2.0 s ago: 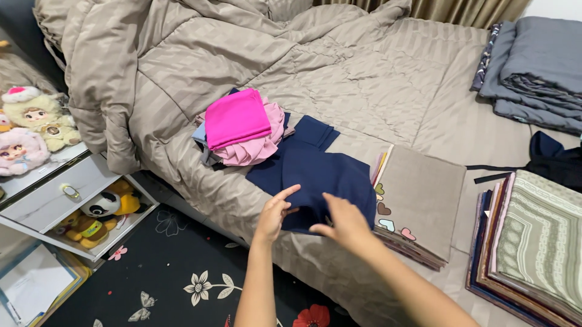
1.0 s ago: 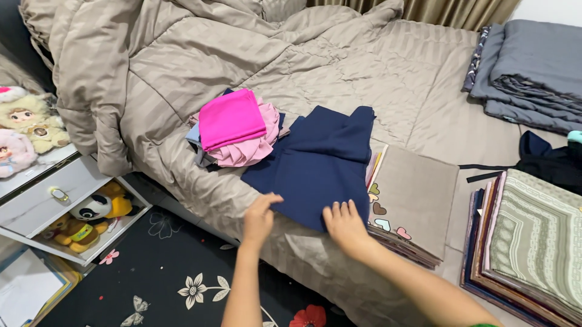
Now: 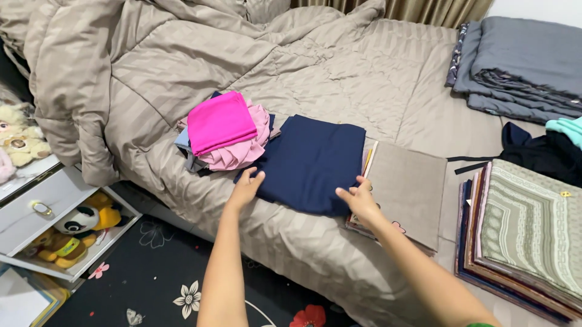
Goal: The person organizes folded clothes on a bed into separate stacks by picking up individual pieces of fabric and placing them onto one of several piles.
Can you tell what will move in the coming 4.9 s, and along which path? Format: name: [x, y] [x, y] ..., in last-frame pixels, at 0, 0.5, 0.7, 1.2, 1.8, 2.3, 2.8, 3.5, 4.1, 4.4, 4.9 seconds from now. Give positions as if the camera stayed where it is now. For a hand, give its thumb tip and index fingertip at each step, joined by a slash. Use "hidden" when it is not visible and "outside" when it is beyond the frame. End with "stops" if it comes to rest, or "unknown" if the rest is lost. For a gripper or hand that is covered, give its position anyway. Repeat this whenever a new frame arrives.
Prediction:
navy blue cloth: [312, 166] [312, 165] [313, 164] [314, 163] [317, 160] [316, 160] [315, 158] [303, 177] [304, 175] [304, 178] [307, 173]
left hand: [261, 173]/[258, 169] [266, 175]/[270, 165] [265, 180]/[268, 168] [261, 182]/[257, 168] [297, 198]/[300, 192] [291, 202]/[292, 196] [258, 181]/[262, 175] [241, 196]/[240, 188] [256, 163]/[258, 170] [265, 172]/[261, 168] [265, 173]/[258, 165]
right hand: [339, 188]/[357, 177] [340, 194]/[340, 180] [341, 201]/[340, 184] [340, 201]/[343, 185] [329, 207]/[329, 204] [330, 207]/[329, 203] [336, 207]/[332, 199] [338, 224]/[341, 217] [360, 161]/[345, 164] [337, 188]/[342, 189] [340, 183]/[339, 177]

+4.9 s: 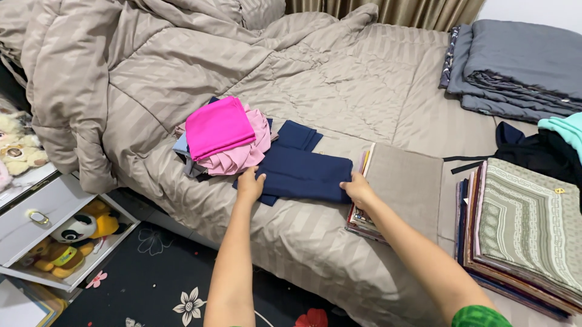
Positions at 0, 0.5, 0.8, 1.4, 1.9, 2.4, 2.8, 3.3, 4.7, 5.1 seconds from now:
navy blue cloth: [306, 175] [302, 186] [301, 182] [293, 204] [268, 168] [303, 201] [305, 201] [300, 199] [299, 203] [302, 203]
left hand: [264, 176]/[257, 167] [261, 189]/[251, 175] [256, 184]/[260, 180] [228, 195]/[232, 186] [209, 174]/[210, 166] [304, 242]/[295, 232] [285, 227]/[273, 210] [287, 235]/[270, 219] [276, 221]/[301, 218] [261, 215]/[252, 208]
right hand: [338, 184]/[338, 178] [344, 179]/[349, 171] [345, 174]/[345, 170] [340, 156]/[332, 153] [316, 124]/[308, 121] [337, 166]/[340, 164] [329, 163]/[329, 159] [318, 160]/[321, 162] [300, 182]/[320, 166] [298, 221]/[319, 200]

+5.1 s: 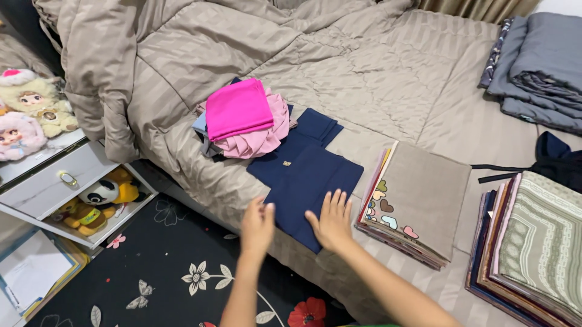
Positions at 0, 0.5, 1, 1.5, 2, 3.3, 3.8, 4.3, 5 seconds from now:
navy blue cloth: [314, 195] [314, 195] [308, 195] [378, 166] [418, 192] [416, 198] [417, 193] stops
navy blue cloth: [295, 145] [295, 145] [295, 145] [295, 145] [295, 145] [295, 145] [295, 145] [295, 145] [306, 181]
left hand: [271, 205]/[262, 196] [305, 202]/[297, 183] [285, 190]/[273, 189] [348, 158]/[348, 151] [388, 180]/[388, 188] [385, 189]/[375, 186] [412, 212]/[413, 186] [408, 228]/[411, 206] [321, 210]/[318, 210]
right hand: [308, 213]/[331, 193] [329, 197]/[347, 182] [324, 204]/[329, 195] [404, 174]/[407, 151] [443, 207]/[450, 199] [446, 220]/[464, 215] [405, 203]/[420, 185] [412, 187]/[436, 176] [324, 190]/[326, 181]

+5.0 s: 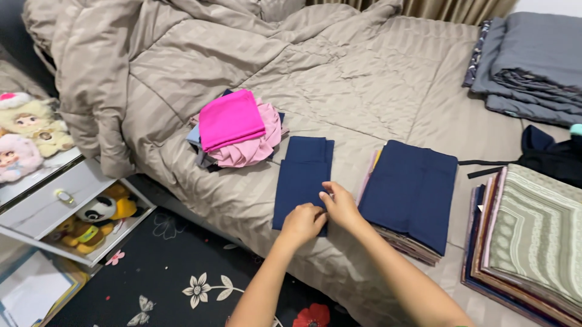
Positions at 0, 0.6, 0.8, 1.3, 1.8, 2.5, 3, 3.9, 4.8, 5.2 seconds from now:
navy blue cloth: [303, 184] [307, 184] [306, 184] [305, 182] [296, 182] [295, 221] [286, 217] [283, 194] [282, 215] [289, 180]
left hand: [319, 212]/[315, 212] [289, 182]/[282, 176] [288, 182]/[285, 178] [289, 184]/[289, 179] [266, 185]/[269, 177] [244, 250]/[246, 254] [223, 233]/[227, 233] [199, 257]/[226, 243] [246, 241]/[248, 236] [242, 195]/[238, 199]
right hand: [321, 193]/[323, 184] [312, 210]/[321, 192] [312, 201]/[322, 186] [303, 184]/[304, 184] [295, 209]/[302, 212] [318, 196]/[323, 184] [306, 196]/[314, 197] [289, 265]/[277, 233] [311, 249]/[293, 251] [321, 209]/[316, 205]

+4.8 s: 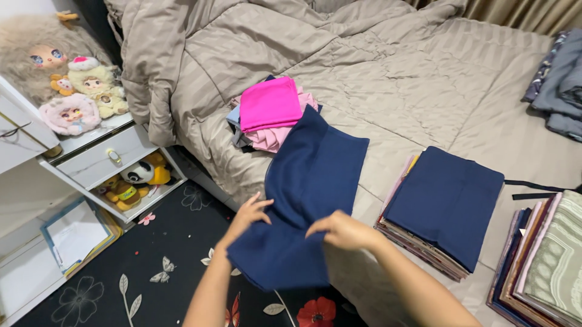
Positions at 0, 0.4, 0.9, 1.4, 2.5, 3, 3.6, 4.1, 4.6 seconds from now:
navy blue cloth: [305, 204] [315, 171] [325, 163] [336, 179] [339, 178] [341, 175] [336, 176] [336, 169] [340, 167]
left hand: [266, 223]/[269, 220] [268, 179]/[263, 183] [262, 147]/[242, 124] [265, 175]/[266, 159] [289, 222]/[289, 211] [296, 216]/[297, 211] [275, 182]/[274, 179] [300, 158]/[297, 156] [303, 155]/[295, 153]
right hand: [330, 241]/[312, 240] [344, 204]/[339, 200] [401, 140]/[405, 134] [424, 165]/[421, 155] [383, 231]/[381, 222] [379, 229]/[375, 219] [376, 219]/[376, 217] [373, 175]/[378, 175] [378, 176]/[389, 168]

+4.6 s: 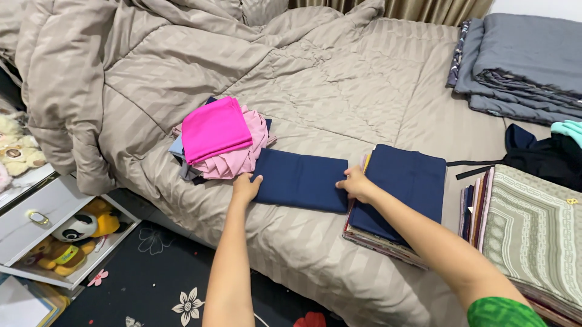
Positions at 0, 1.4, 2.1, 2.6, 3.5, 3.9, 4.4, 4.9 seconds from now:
navy blue cloth: [300, 181] [287, 207] [283, 207] [288, 205] [403, 200] [407, 200] [404, 203] [411, 204]
left hand: [261, 175]/[253, 174] [288, 207]/[282, 188] [256, 222]/[231, 214] [277, 218]/[258, 202] [382, 183]/[383, 159] [381, 190]/[381, 168] [378, 194]/[376, 173] [407, 218]/[401, 190]
right hand: [338, 183]/[347, 173] [297, 238]/[306, 207] [291, 191]/[301, 177] [297, 181]/[300, 173] [431, 204]/[433, 200] [442, 208]/[437, 203] [435, 219]/[434, 214] [416, 226]/[438, 205]

